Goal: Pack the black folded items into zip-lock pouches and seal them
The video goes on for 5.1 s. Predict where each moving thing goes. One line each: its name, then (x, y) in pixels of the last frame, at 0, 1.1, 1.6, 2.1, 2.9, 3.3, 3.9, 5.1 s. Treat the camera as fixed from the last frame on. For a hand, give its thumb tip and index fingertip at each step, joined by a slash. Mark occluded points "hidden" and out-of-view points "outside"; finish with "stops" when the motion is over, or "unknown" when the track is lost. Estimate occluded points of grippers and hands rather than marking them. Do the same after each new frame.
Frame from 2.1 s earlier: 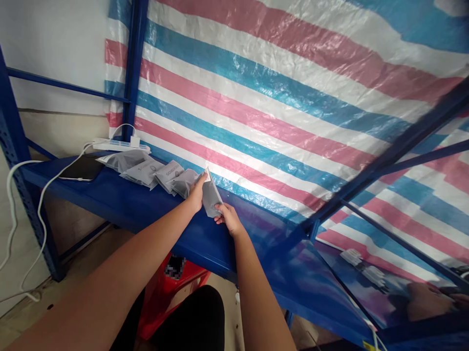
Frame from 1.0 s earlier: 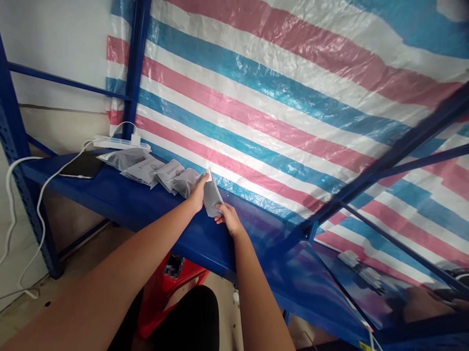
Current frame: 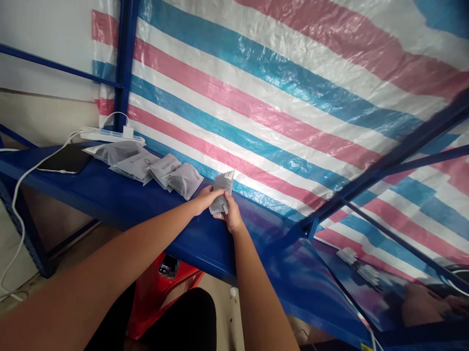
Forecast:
frosted zip-lock pouch: (221, 192) (219, 196) (217, 195) (217, 197) stops
left hand: (226, 189)/(222, 191) (229, 183)/(228, 188) (225, 177)/(225, 186) (222, 181)/(217, 182) (221, 187)/(214, 181) stops
right hand: (225, 192)/(217, 196) (226, 185)/(217, 195) (221, 187)/(218, 190) (233, 192)/(227, 196) (224, 191)/(223, 197) (224, 191)/(223, 198) (224, 191)/(222, 197) (232, 195)/(231, 195)

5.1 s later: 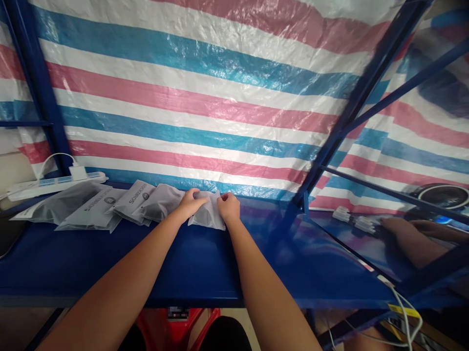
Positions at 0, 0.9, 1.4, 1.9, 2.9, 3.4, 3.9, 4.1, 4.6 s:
frosted zip-lock pouch: (208, 212) (207, 212) (207, 213) (212, 206) (222, 196) stops
left hand: (207, 199)/(201, 191) (207, 199)/(201, 192) (208, 199)/(201, 192) (208, 195)/(208, 194) (211, 199)/(208, 205) (208, 197)/(203, 203) (210, 204)/(207, 210) (212, 240)/(213, 231) (196, 309)/(199, 303)
right hand: (220, 200)/(220, 200) (218, 201)/(219, 199) (217, 201)/(217, 199) (228, 197)/(226, 199) (207, 196)/(209, 205) unknown

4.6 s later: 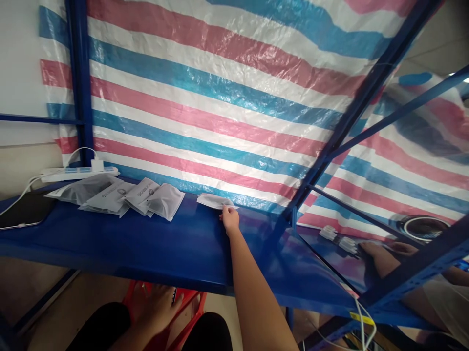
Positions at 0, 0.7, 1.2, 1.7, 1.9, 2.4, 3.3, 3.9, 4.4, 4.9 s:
left hand: (180, 298)/(184, 293) (176, 286)/(174, 289) (161, 324)/(170, 300) (162, 323)/(172, 302) (163, 324)/(172, 304) (163, 323)/(172, 303) (172, 320)/(172, 316) (209, 211)/(214, 206) (207, 209)/(204, 211) (205, 208)/(204, 209)

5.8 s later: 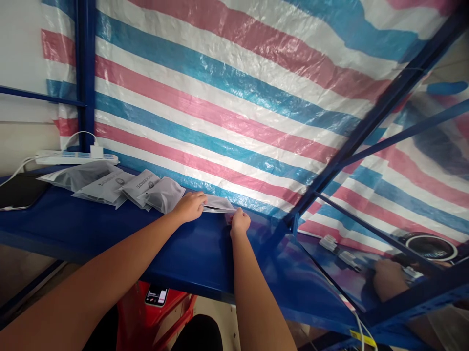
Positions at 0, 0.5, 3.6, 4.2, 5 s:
frosted zip-lock pouch: (217, 204) (218, 206) (216, 209) (198, 197) (185, 196)
black folded item: hidden hidden hidden (227, 216) (211, 203)
left hand: (198, 205)/(205, 206) (199, 206)/(205, 206) (204, 197)/(200, 207) (183, 189)/(182, 191) (213, 195)/(216, 196)
right hand: (241, 208)/(236, 212) (206, 208)/(205, 218) unknown

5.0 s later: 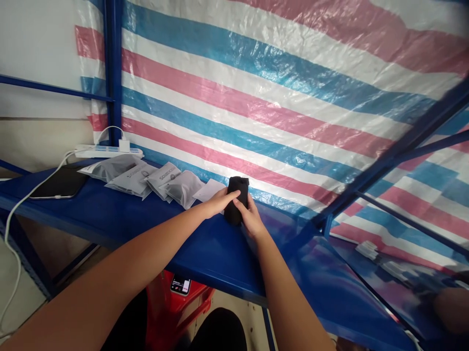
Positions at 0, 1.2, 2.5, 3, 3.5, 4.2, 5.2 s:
frosted zip-lock pouch: (210, 191) (211, 188) (242, 197) (242, 200) (239, 199) (239, 203) (235, 200)
black folded item: (237, 200) (237, 212) (243, 208) (241, 204) (239, 199) hidden hidden
left hand: (239, 191)/(240, 192) (223, 201)/(221, 204) (234, 214)/(238, 211) (239, 215)/(243, 214) (242, 219)/(247, 220) (230, 210)/(235, 209) (230, 213)/(233, 212)
right hand: (235, 199)/(238, 189) (238, 204)/(235, 205) (243, 203)/(245, 198) unknown

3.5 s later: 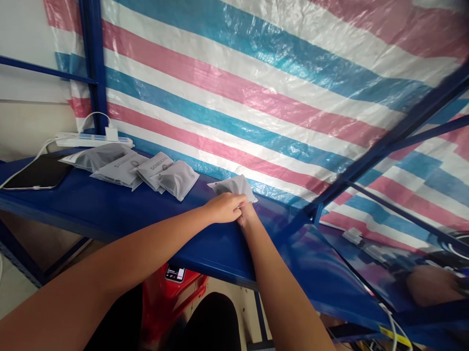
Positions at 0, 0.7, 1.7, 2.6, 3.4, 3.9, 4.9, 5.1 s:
left hand: (235, 209)/(241, 209) (224, 201)/(229, 199) (224, 203)/(227, 202) (217, 200)/(221, 201) (211, 195)/(215, 195) (211, 195)/(215, 196) (211, 194)/(216, 194) (209, 191)/(217, 191)

